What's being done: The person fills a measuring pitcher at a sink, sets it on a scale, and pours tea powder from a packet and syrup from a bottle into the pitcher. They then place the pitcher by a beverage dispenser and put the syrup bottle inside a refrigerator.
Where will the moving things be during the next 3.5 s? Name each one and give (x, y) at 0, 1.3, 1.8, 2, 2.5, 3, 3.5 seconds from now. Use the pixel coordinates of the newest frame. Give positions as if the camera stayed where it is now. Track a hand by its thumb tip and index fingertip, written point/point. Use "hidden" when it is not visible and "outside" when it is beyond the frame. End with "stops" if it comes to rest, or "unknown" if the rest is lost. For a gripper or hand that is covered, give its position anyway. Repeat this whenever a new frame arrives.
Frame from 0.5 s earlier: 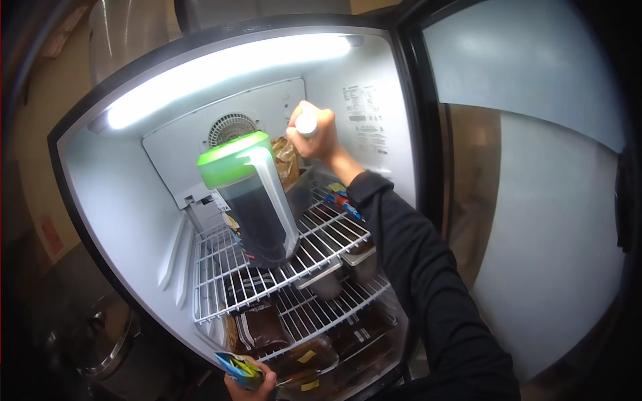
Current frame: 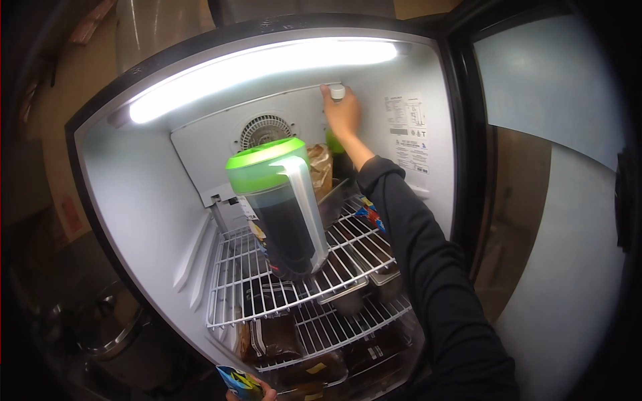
yellow-green syrup bottle with white cap: (338, 135) (330, 147) (330, 147) hidden hidden hidden hidden
blue tea powder packet: (242, 384) (408, 248) (361, 245) (361, 245) (361, 245) hidden hidden
black-framed glass refrigerator door: (550, 216) (550, 216) (550, 216) (550, 216) (556, 327) (358, 281) (379, 326)
left hand: (272, 389)/(261, 383) (408, 305)/(373, 263) outside outside outside outside outside
right hand: (324, 88)/(336, 92) (415, 295)/(427, 245) (390, 310)/(398, 283) unknown

